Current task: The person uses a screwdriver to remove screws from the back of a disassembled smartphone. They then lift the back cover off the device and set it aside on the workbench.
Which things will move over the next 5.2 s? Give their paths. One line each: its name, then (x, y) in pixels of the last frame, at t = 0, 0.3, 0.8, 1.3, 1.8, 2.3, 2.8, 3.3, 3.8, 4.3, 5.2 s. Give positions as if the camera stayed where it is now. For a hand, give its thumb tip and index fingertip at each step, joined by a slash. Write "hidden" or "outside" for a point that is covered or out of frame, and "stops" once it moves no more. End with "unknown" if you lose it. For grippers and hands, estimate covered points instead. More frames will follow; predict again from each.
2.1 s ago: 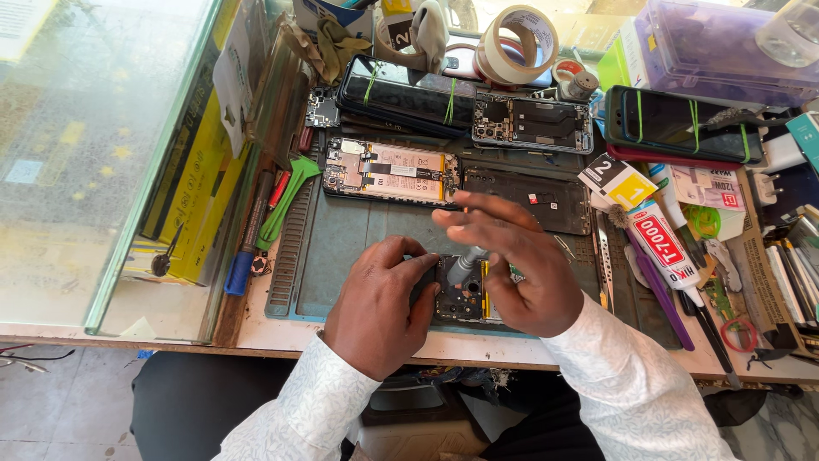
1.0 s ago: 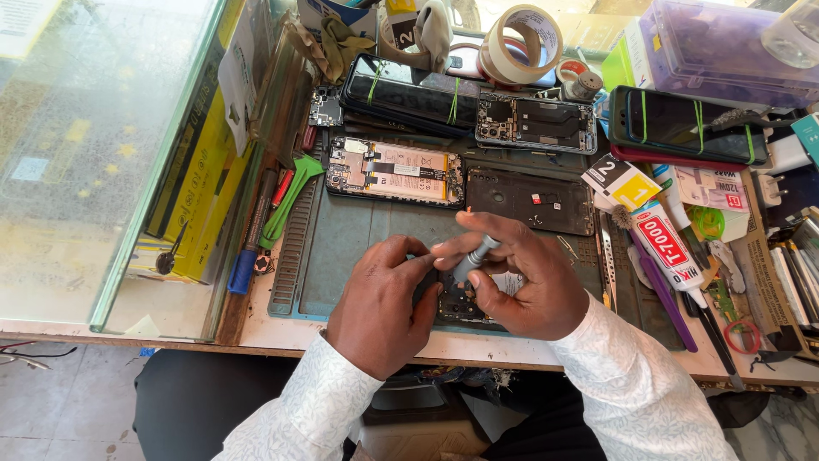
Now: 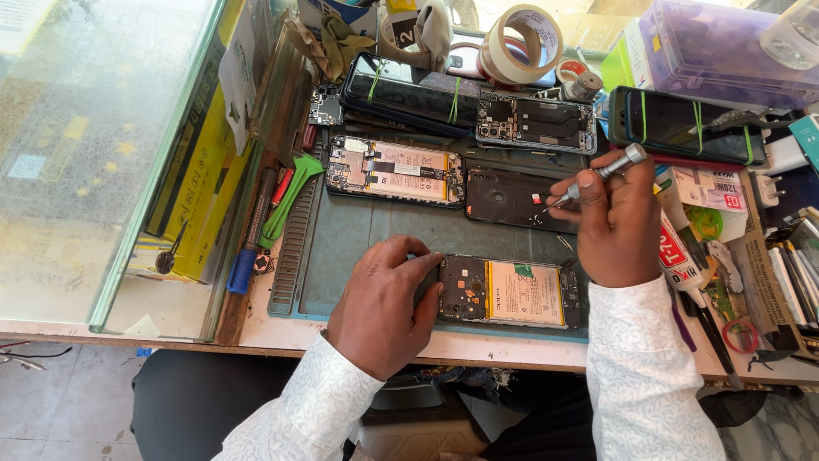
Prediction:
grey precision screwdriver: (596, 177) (597, 176) (608, 174) (604, 175) (600, 177) (603, 165) (583, 202) (587, 220) (586, 229) stops
left hand: (434, 288)/(436, 257) (433, 288)/(436, 257) (432, 289)/(435, 258) (432, 288)/(435, 257) (433, 289)/(435, 257) (434, 286)/(438, 255) (440, 275)/(442, 249) (475, 235)/(480, 219) (467, 224)/(474, 218) stops
right hand: (583, 172)/(597, 165) (587, 169)/(598, 166) (586, 171)/(605, 161) (582, 173)/(600, 164) (583, 174)/(594, 167) (587, 174)/(580, 177) (559, 205)/(556, 198) (561, 232)/(578, 217) (564, 239)/(584, 231) (566, 240)/(579, 233) (564, 240)/(577, 227)

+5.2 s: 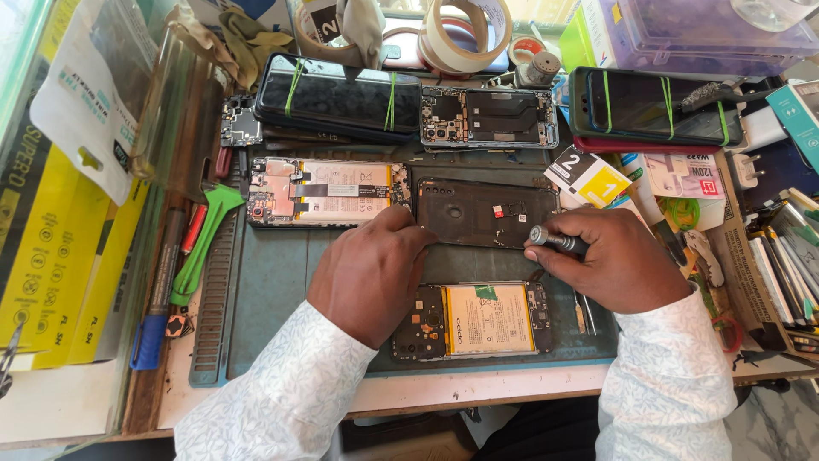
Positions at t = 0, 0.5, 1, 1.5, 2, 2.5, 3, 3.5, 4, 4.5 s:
grey precision screwdriver: (558, 241) (560, 248) (570, 240) (583, 230) (602, 204) (600, 202) (586, 217) stops
black phone back cover: (488, 214) (489, 225) (488, 225) (493, 226) stops
left hand: (419, 256)/(431, 242) (420, 258)/(426, 247) (423, 257)/(426, 248) (420, 253)/(425, 244) (415, 250)/(422, 243) (413, 253)/(421, 244) (414, 255)/(421, 244) (414, 257)/(421, 245) (426, 264)/(419, 248) (434, 379)/(448, 277)
right hand: (531, 255)/(545, 238) (534, 269)/(539, 252) (537, 256)/(544, 250) (550, 239)/(560, 233) (576, 206)/(575, 208) (574, 200)/(570, 201) (554, 219)/(577, 229) (546, 232)/(549, 222) (561, 221)/(556, 210) (559, 224)/(553, 211)

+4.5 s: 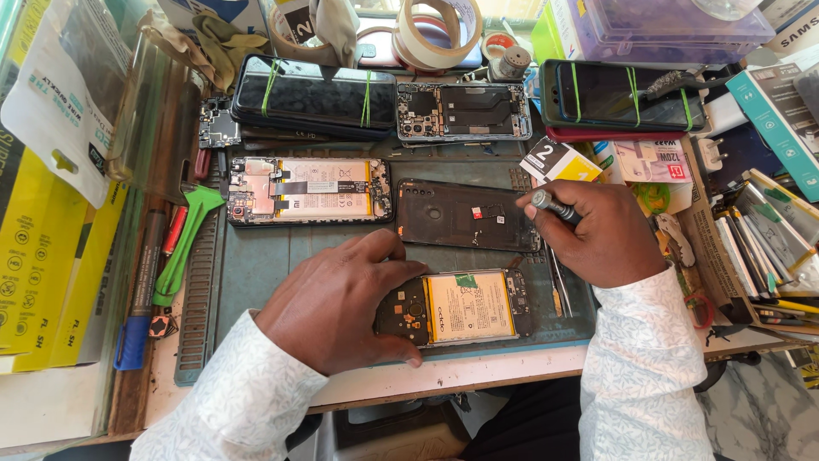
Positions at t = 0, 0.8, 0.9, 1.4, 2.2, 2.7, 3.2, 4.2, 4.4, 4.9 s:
grey precision screwdriver: (557, 207) (553, 216) (547, 224) (543, 237) (534, 242) (539, 253) (550, 238) (532, 267) (527, 268) (525, 276)
opened Oppo phone with yellow-edged battery: (454, 307) (429, 310) (415, 294) (402, 248) (420, 279) (428, 282) (426, 276) (433, 305) stops
left hand: (414, 366)/(426, 268) (384, 350)/(394, 268) (373, 341)/(382, 258) (355, 302)/(353, 209) (372, 305)/(373, 229) (373, 299)/(367, 261) (372, 283)/(367, 229) (379, 355)/(396, 256) stops
right hand: (532, 212)/(526, 200) (523, 222)/(517, 212) (516, 232)/(509, 221) (501, 244)/(485, 204) (497, 277)/(482, 239) (505, 295)/(507, 265) (507, 269)/(491, 235) (502, 301)/(484, 270) (499, 298)/(482, 269) (496, 301)/(479, 270)

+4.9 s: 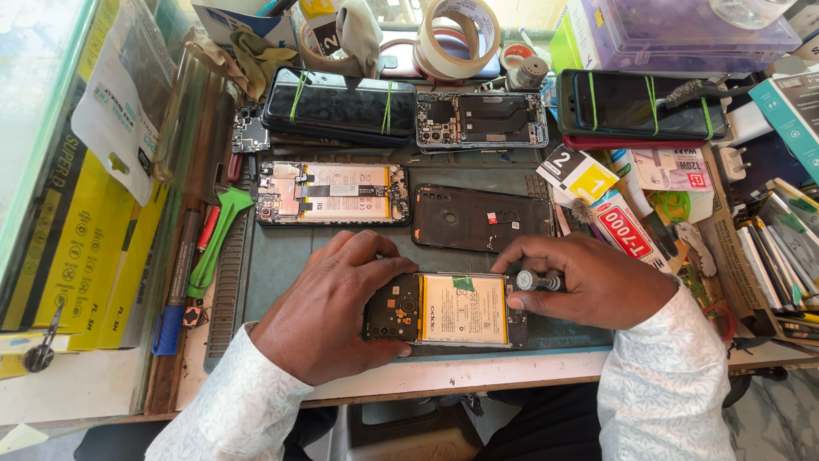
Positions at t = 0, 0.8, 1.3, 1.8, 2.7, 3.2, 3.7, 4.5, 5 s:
grey precision screwdriver: (540, 280) (529, 294) (573, 198) (567, 193) (646, 154) (592, 234) (585, 237) (575, 252) (564, 258)
opened Oppo phone with yellow-edged battery: (447, 310) (438, 306) (435, 354) stops
black phone back cover: (481, 220) (481, 220) (481, 220) (481, 225) (524, 196) (476, 293) (470, 296) (460, 301) (456, 303)
red and white memory card: (491, 218) (491, 218) (491, 218) (491, 218) (537, 187) (494, 274) (488, 277) (480, 287) (472, 291)
left hand: (400, 355)/(413, 262) (400, 354)/(412, 262) (403, 357)/(416, 261) (403, 364)/(417, 263) (403, 357)/(414, 264) (408, 316)/(401, 229) (407, 314)/(392, 232) (408, 321)/(391, 239) (394, 326)/(386, 251)
right hand: (511, 305)/(495, 274) (506, 308)/(492, 270) (553, 207)/(548, 193) (543, 204)/(554, 193) (604, 171)/(603, 165) (556, 252)/(560, 244) (550, 257)/(553, 249) (539, 270)/(543, 264) (530, 274)/(533, 269)

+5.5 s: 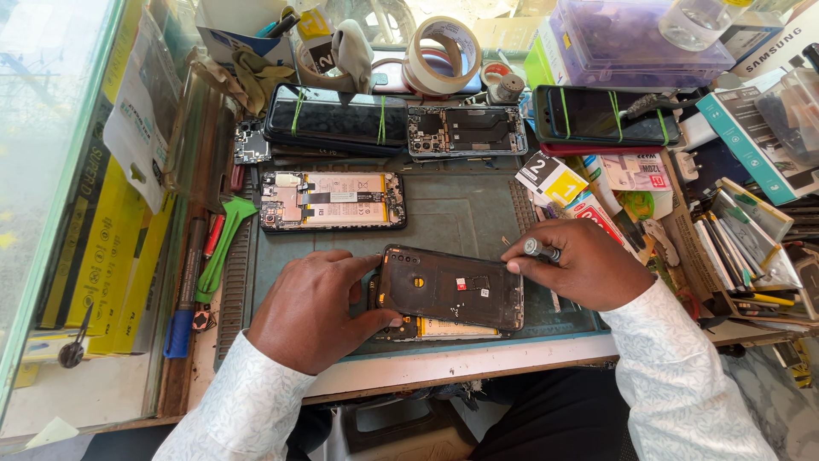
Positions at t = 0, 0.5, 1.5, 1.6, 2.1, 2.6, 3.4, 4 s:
grey precision screwdriver: (543, 251) (585, 256) (597, 244) (594, 262) (549, 300) stops
metal tweezers and thin blade tool: (558, 301) (558, 301) (556, 225) stops
left hand: (392, 323)/(378, 258) (401, 323)/(384, 238) (406, 321)/(390, 234) (407, 322)/(390, 235) (409, 325)/(391, 237) (406, 324)/(391, 235) (405, 326)/(390, 241) (404, 340)/(390, 243)
right hand: (513, 265)/(510, 258) (548, 266)/(579, 257) (555, 253)/(580, 242) (544, 275)/(561, 246) (513, 345)/(511, 258) (515, 341)/(515, 264) (516, 348)/(513, 264) (515, 340)/(509, 261)

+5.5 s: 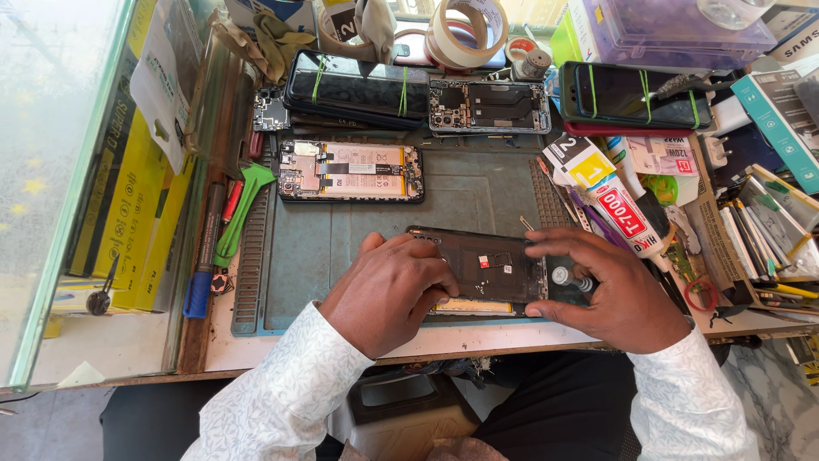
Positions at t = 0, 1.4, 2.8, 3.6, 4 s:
grey precision screwdriver: (572, 279) (547, 305) (535, 272) (534, 160) (552, 192)
right hand: (530, 314)/(530, 249) (498, 320)/(510, 282) (512, 278)/(500, 253) (511, 180)/(522, 176) (522, 205)/(520, 193)

